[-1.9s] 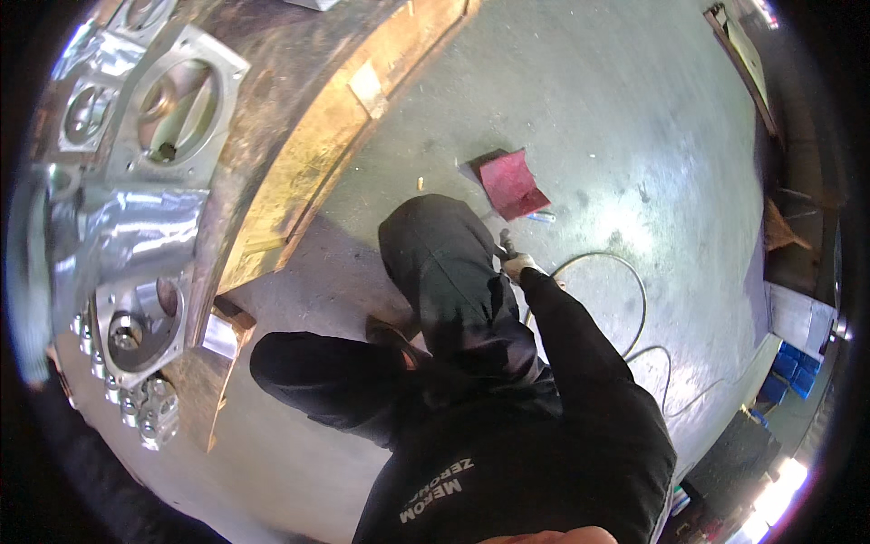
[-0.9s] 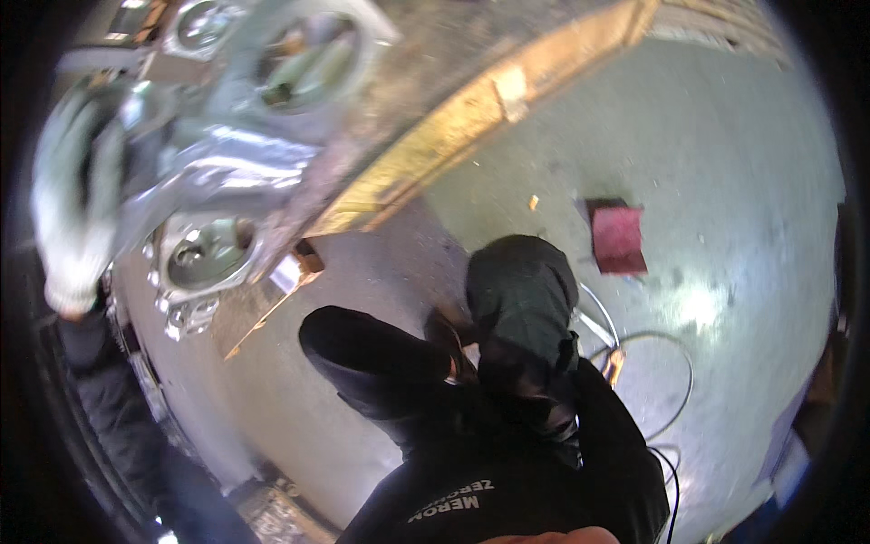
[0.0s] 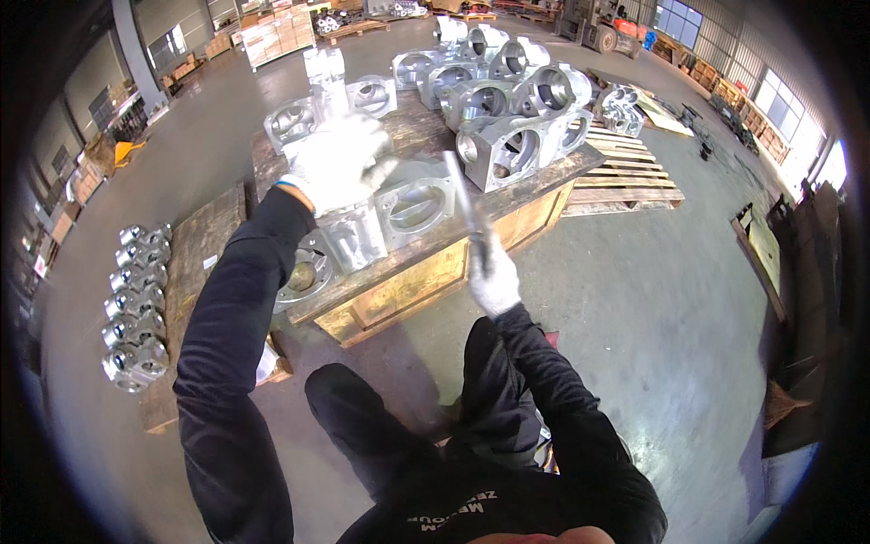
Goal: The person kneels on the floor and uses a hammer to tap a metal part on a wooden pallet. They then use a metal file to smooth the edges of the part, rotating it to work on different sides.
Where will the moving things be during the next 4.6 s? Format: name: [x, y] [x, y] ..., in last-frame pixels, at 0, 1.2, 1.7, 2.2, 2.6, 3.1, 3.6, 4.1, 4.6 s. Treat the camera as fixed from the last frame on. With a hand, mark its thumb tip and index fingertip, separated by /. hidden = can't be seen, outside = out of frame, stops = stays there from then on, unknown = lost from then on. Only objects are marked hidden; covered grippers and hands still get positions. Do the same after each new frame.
metal hand file: [466, 207] [399, 227] [415, 177] [428, 204] [431, 201] [440, 175] [454, 203] [436, 176] [450, 183]
left hand: [382, 154]/[370, 142] [323, 127]/[315, 132] [324, 124]/[311, 128] [323, 125]/[310, 129] [321, 126]/[309, 131] stops
right hand: [477, 252]/[486, 222] [410, 255]/[408, 211] [422, 233]/[426, 195] [432, 236]/[434, 202] [437, 232]/[436, 200] [448, 223]/[451, 193] [456, 236]/[462, 199] [444, 204]/[438, 187] [480, 214]/[467, 191]

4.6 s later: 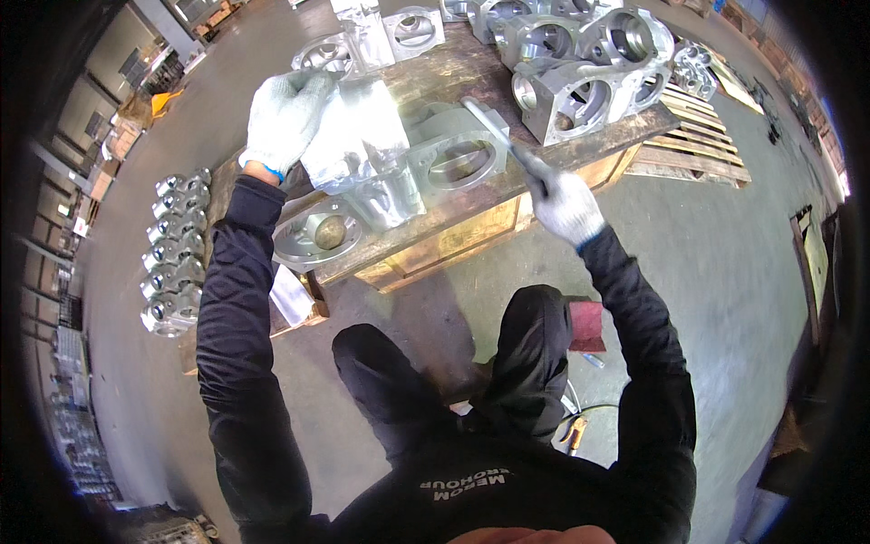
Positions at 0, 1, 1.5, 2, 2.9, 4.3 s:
metal hand file: [502, 136] [498, 116] [503, 119] [508, 118] [505, 118] [509, 137]
left hand: [326, 77]/[323, 84] [319, 82]/[329, 83] [314, 86]/[326, 87] [318, 83]/[328, 84] [429, 129]/[407, 116] [295, 104]/[306, 99]
right hand: [535, 177]/[522, 148] [539, 150]/[520, 130] [533, 141]/[520, 128] [540, 133]/[525, 125] [538, 147]/[519, 128] [537, 169]/[521, 146]

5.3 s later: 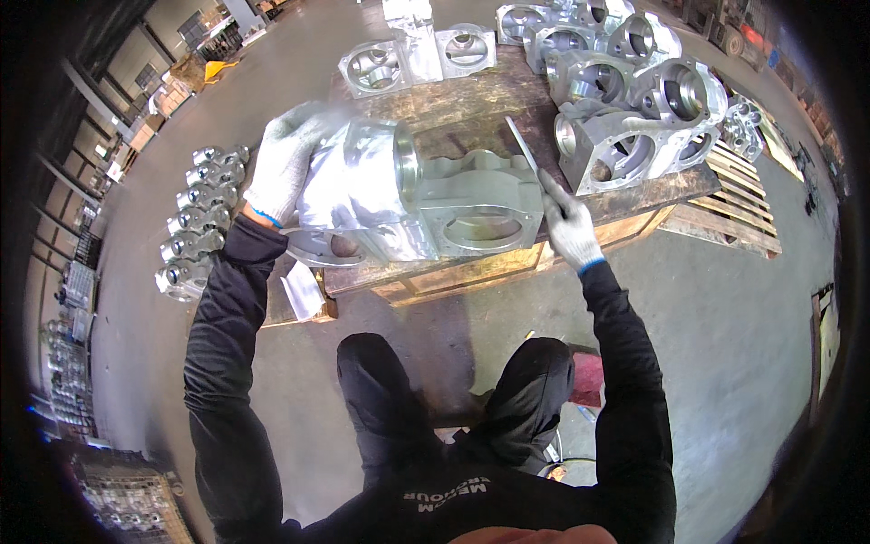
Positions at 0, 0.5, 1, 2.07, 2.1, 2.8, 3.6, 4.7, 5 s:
large T-shaped aluminum casting: [381, 197] [375, 229] [369, 275] [365, 281] [372, 279] [381, 265] [379, 270] [382, 206] [386, 196]
metal hand file: [530, 160] [537, 161] [538, 178] [524, 184] [525, 186] [494, 184] [441, 194] [408, 225] [426, 211]
left hand: [324, 125]/[340, 118] [343, 163]/[351, 147] [356, 265]/[357, 240] [365, 266]/[362, 245] [365, 264]/[362, 244] [354, 256]/[354, 228] [354, 260]/[349, 239] [319, 116]/[339, 110] [338, 99]/[355, 98]
right hand: [546, 200]/[540, 176] [564, 192]/[552, 174] [556, 200]/[552, 193] [532, 204]/[532, 223] [536, 207]/[535, 221] [521, 222]/[520, 214] [458, 223]/[460, 218] [388, 287]/[403, 250] [400, 265]/[419, 229]

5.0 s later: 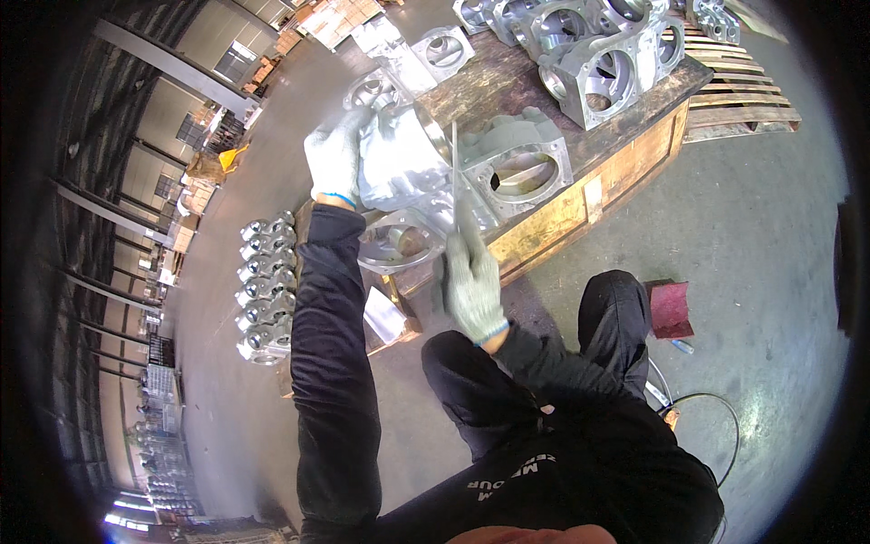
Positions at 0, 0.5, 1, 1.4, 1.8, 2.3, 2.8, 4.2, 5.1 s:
metal hand file: [457, 180] [462, 159] [463, 182] [461, 165] [458, 152] [473, 164] [455, 140] [476, 150] [457, 120]
left hand: [352, 119]/[366, 114] [363, 121]/[367, 118] [363, 122]/[366, 120] [365, 122]/[370, 123] [367, 119]/[371, 120] [365, 124]/[370, 121] [359, 127]/[369, 120] [385, 112]/[382, 118] [367, 124]/[373, 119]
right hand: [451, 229]/[458, 198] [464, 202]/[448, 187] [466, 201]/[451, 204] [470, 183]/[467, 200] [484, 177]/[480, 188] [488, 172]/[469, 176] [492, 168]/[477, 171] [504, 147]/[483, 139] [486, 129]/[464, 122]

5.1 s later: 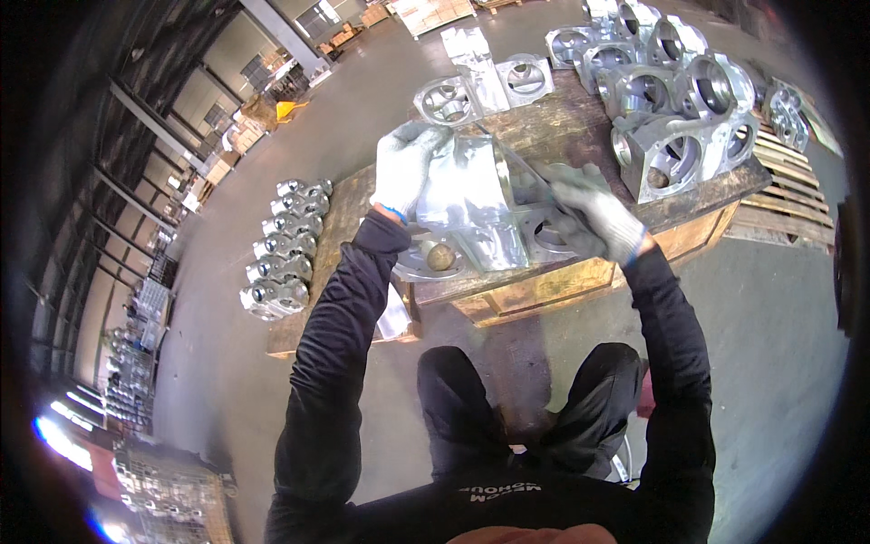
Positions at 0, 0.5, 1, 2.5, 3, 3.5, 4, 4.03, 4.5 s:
metal hand file: [523, 162] [493, 132] [510, 153] [495, 153] [494, 161] [504, 155] [497, 158] [501, 175] [509, 194]
left hand: [437, 136]/[443, 133] [440, 135]/[446, 131] [447, 133]/[450, 131] [449, 130]/[450, 128] [447, 127]/[449, 126] [384, 114]/[421, 110] [443, 119]/[440, 129] [436, 114]/[440, 130] [451, 122]/[441, 111]
right hand: [548, 180]/[529, 165] [538, 172]/[517, 148] [544, 189]/[528, 157] [507, 235]/[514, 194] [510, 232]/[513, 190] [495, 234]/[513, 192] [496, 227]/[511, 183] [497, 233]/[512, 191] [489, 256]/[508, 223]

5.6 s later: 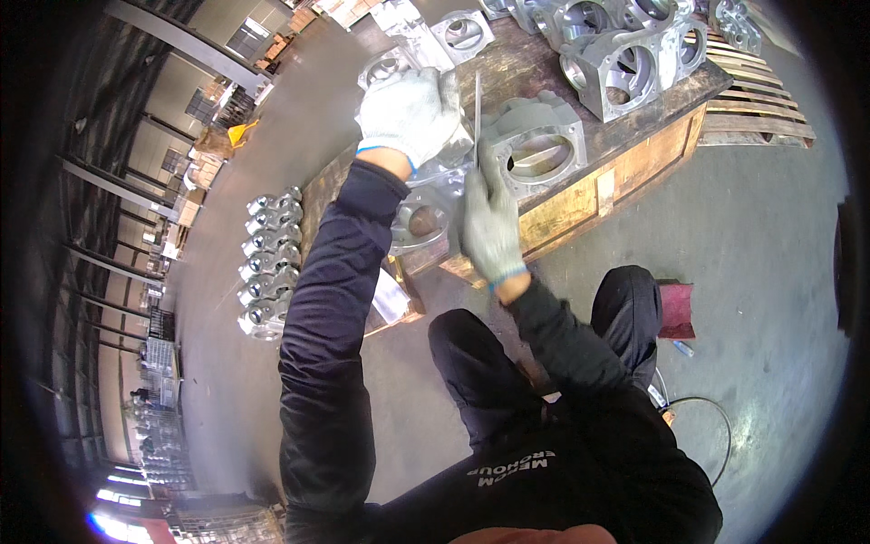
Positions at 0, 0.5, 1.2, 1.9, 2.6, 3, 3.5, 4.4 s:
large T-shaped aluminum casting: [443, 166] [448, 159] [439, 159] [438, 156] [436, 164] [425, 167] [444, 239] [447, 250]
metal hand file: [477, 125] [477, 148] [479, 145] [495, 110] [489, 88] [442, 86] [427, 243] [428, 280]
left hand: [445, 87]/[431, 86] [488, 71]/[459, 87] [375, 92]/[358, 85] [373, 99]/[372, 97] [364, 125]/[370, 121] [396, 157]/[428, 154] [500, 308]/[499, 300] [492, 322]/[497, 309]
right hand: [475, 180]/[483, 151] [467, 177]/[484, 151] [487, 163]/[474, 159] [507, 109]/[491, 103] [535, 117]/[516, 95] [489, 92]/[466, 81] [447, 204]/[440, 207] [448, 262]/[441, 263]

